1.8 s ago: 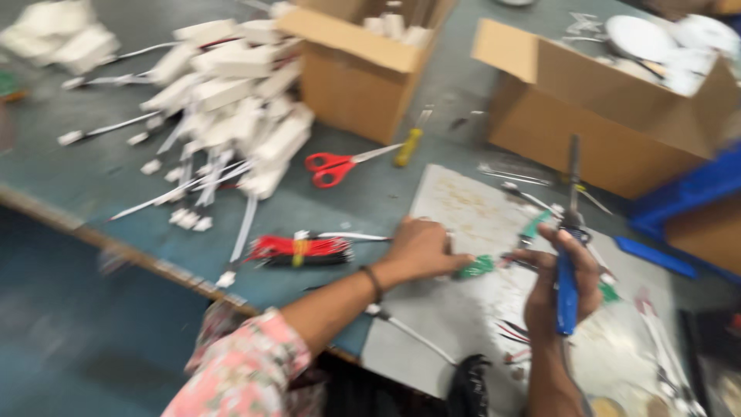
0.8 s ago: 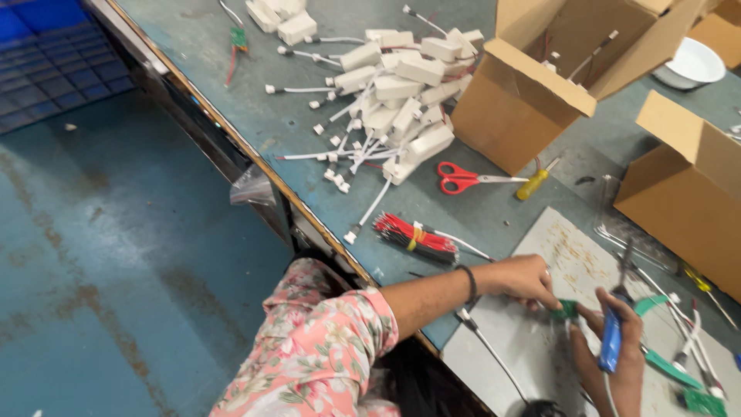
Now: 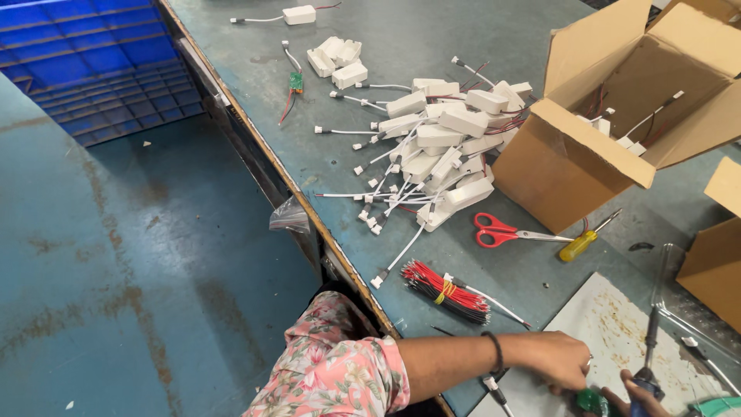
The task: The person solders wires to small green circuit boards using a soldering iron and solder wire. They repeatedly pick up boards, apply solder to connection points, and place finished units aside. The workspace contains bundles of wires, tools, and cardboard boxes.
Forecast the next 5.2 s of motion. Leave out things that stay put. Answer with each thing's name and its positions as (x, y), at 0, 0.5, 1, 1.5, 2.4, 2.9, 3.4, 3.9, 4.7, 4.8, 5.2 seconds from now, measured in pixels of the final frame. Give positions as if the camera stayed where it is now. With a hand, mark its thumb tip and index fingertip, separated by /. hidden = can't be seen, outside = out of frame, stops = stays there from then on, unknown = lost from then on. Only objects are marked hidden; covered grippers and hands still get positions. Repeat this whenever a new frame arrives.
blue soldering iron: (644, 385) (646, 387) (683, 373) outside outside outside outside outside outside stops
green circuit board with red and black leads: (593, 401) (597, 402) (586, 391) (589, 389) (581, 379) (577, 379) (574, 378) (575, 374) (585, 372) stops
bent white cable with connector: hidden hidden hidden hidden (545, 360) (545, 360) (542, 359) (543, 357) (547, 358) (546, 358) (554, 346)
left hand: (577, 390)/(566, 393) (581, 387)/(573, 380) (579, 384)/(563, 384) (563, 369)/(557, 369) (550, 358)/(551, 363) (549, 360)/(552, 364) (546, 357)/(549, 363) (548, 357)/(549, 361) (548, 356)/(560, 347) (547, 355)/(565, 334) (559, 323)/(570, 309)
right hand: (619, 371)/(623, 360) (628, 373)/(626, 362) (630, 339)/(630, 337) outside outside outside outside (688, 406)/(667, 405) outside outside outside

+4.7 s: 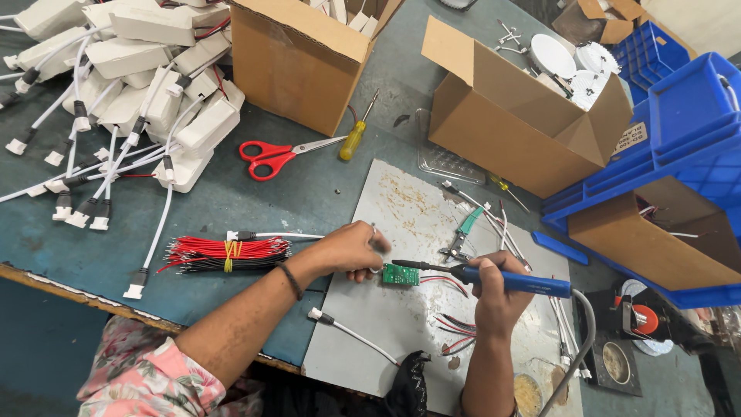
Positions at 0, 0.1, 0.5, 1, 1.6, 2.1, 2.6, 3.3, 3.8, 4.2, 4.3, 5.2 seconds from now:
blue soldering iron: (478, 276) (478, 277) (476, 276) (495, 281) (472, 280) (468, 278) (476, 281) (468, 279) (482, 280) (497, 279) (498, 275) (663, 301)
bent white cable with connector: (375, 270) (374, 271) (372, 263) (372, 263) (372, 261) (371, 258) (370, 257) (369, 257) (371, 248) (369, 249) (370, 246) (423, 233)
left hand: (376, 266)/(384, 250) (375, 266)/(384, 237) (372, 236)/(377, 217) (372, 366)/(371, 372) (379, 264)/(375, 258) (379, 262)/(375, 258) (379, 262)/(375, 257) (379, 261)/(375, 257) (379, 252)/(375, 247) (383, 249)/(379, 245) (383, 249)/(380, 242) (429, 242)/(430, 233)
right hand: (489, 262)/(477, 266) (488, 263)/(476, 267) (484, 264)/(473, 269) (508, 270)/(497, 273) (479, 265)/(469, 269) (474, 264)/(464, 267) (482, 267)/(472, 270) (472, 265)/(462, 269) (488, 266)/(476, 270) (506, 268)/(494, 270) (509, 264)/(497, 264) (651, 314)/(671, 299)

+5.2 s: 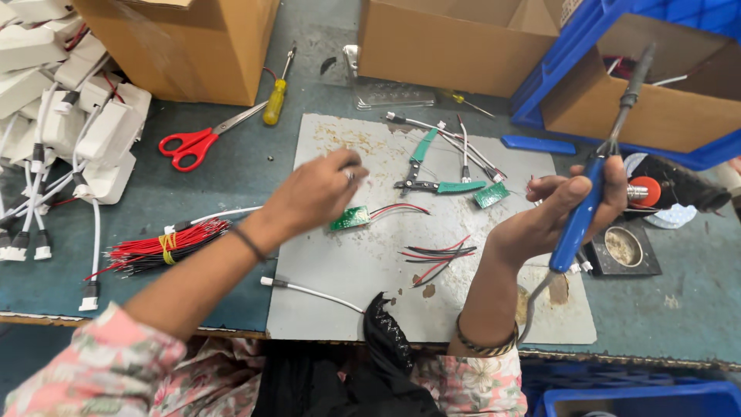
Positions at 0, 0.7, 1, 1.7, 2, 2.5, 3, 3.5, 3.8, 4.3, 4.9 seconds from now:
blue soldering iron: (600, 168) (594, 165) (563, 166) (533, 156) (528, 161) (554, 162) (449, 245) (499, 363) (480, 321) (495, 300) (504, 309)
bent white cable with connector: (348, 175) (368, 112) stops
white cable with connector: (315, 292) (315, 292) (315, 292) (294, 275) (271, 262) (207, 307) (296, 300) (364, 313) (375, 323) (384, 325) (385, 314)
left hand: (358, 182)/(358, 174) (283, 161)/(280, 117) (235, 235)/(231, 218) (288, 287)/(288, 274) (285, 269)/(282, 262) (226, 311)/(228, 302) (328, 289)/(327, 285) (398, 311)/(395, 307) (404, 323)/(405, 313) (408, 328)/(410, 327) (407, 316)/(410, 320)
right hand: (583, 186)/(614, 165) (585, 186)/(606, 168) (554, 189)/(575, 166) (522, 172)/(540, 155) (520, 179)/(538, 160) (542, 183)/(558, 163) (417, 271)/(444, 258) (435, 364)/(482, 371) (419, 330)/(462, 329) (424, 323)/(480, 308) (430, 318)/(486, 319)

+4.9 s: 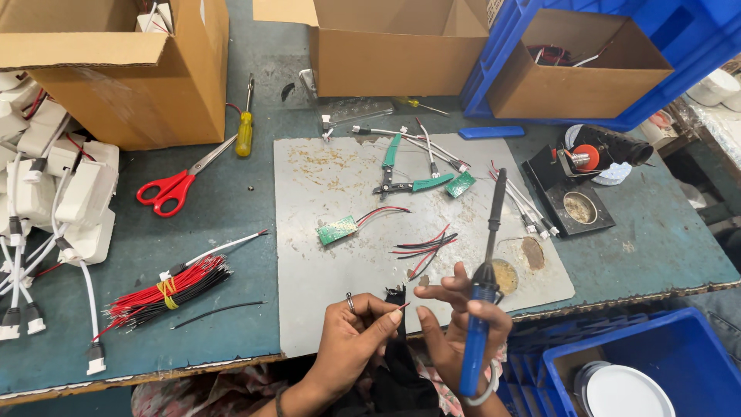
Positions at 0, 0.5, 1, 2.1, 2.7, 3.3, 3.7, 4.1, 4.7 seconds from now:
blue soldering iron: (483, 290) (475, 287) (484, 295) (533, 329) (595, 362) (583, 331) (565, 313) (561, 331) (593, 338)
white cable with connector: (376, 319) (380, 323) (379, 317) (442, 323) (471, 268) (487, 279) (475, 277) (467, 276) (486, 233)
left hand: (397, 316)/(400, 319) (405, 321)/(405, 324) (402, 311)/(405, 316) (450, 320)/(455, 330) (493, 291)/(490, 287) (507, 312)/(507, 306) (495, 314)/(501, 307) (494, 294)/(490, 287) (493, 251)/(494, 252)
right hand: (418, 313)/(468, 302) (412, 308)/(458, 299) (425, 316)/(470, 305) (469, 322)/(518, 335) (533, 344)/(587, 359) (517, 330)/(576, 334) (505, 325)/(562, 321) (500, 334)/(550, 332) (534, 336)/(585, 339)

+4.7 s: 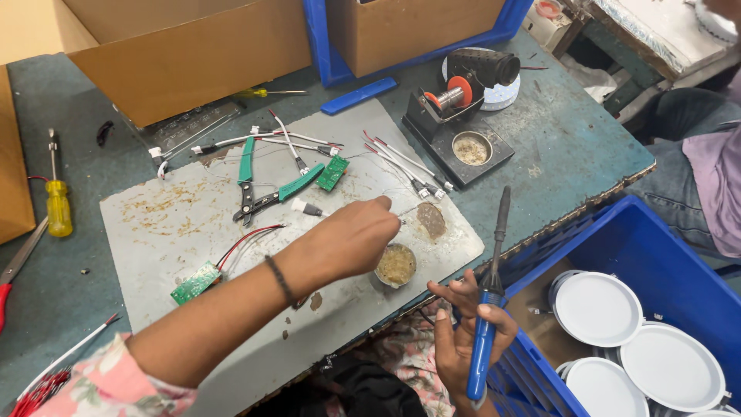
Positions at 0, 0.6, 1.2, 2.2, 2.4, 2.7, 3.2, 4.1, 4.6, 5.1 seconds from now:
blue soldering iron: (490, 299) (494, 295) (492, 291) (493, 290) (493, 290) (493, 288) (492, 287) (494, 287) (476, 291) (460, 256)
white cable with connector: (353, 226) (360, 225) (361, 226) (360, 226) (360, 226) (359, 226) (358, 225) (356, 232) (282, 288) (129, 349)
left hand: (374, 238)/(376, 238) (376, 239)/(384, 239) (386, 240)/(391, 238) (378, 240)/(377, 242) (375, 240)/(375, 243) (376, 240)/(376, 243) (375, 241)/(376, 244) (379, 244)/(378, 247) (326, 292)/(327, 284) (162, 337)/(152, 327)
right hand: (439, 312)/(477, 306) (446, 308)/(484, 301) (446, 307)/(482, 299) (445, 304)/(483, 296) (446, 304)/(483, 295) (446, 302)/(483, 293) (444, 301)/(482, 292) (445, 301)/(484, 292) (438, 304)/(474, 292) (471, 277)/(477, 246)

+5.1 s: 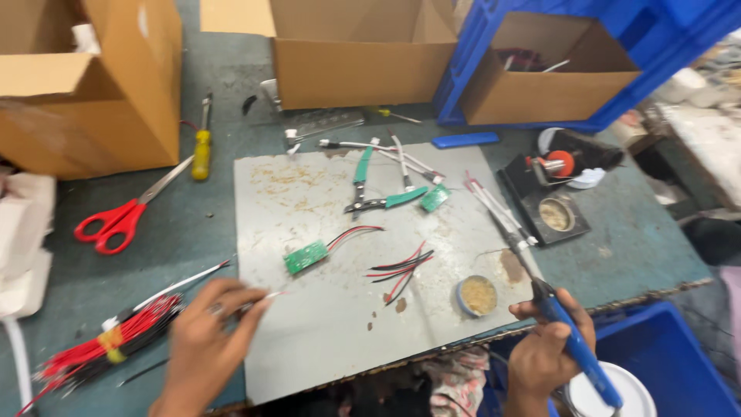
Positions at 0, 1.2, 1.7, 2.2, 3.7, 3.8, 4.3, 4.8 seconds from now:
blue soldering iron: (548, 303) (560, 265) (558, 263) (560, 263) (434, 243) (410, 226) (385, 233) (372, 245)
white cable with connector: (237, 310) (232, 330) (232, 330) (232, 329) (196, 279) (198, 279) (209, 282) (210, 282)
left hand: (266, 307)/(260, 295) (247, 323)/(242, 318) (249, 322)/(243, 317) (250, 320)/(245, 315) (231, 269)/(228, 265) (235, 276)/(231, 272) (242, 276)/(238, 277) (243, 278)/(238, 281)
right hand: (561, 324)/(562, 299) (565, 250)/(559, 256) (563, 250)/(556, 254) (565, 251)/(558, 254) (451, 232)/(440, 241) (427, 218)/(417, 225) (396, 220)/(391, 228) (380, 232)/(378, 240)

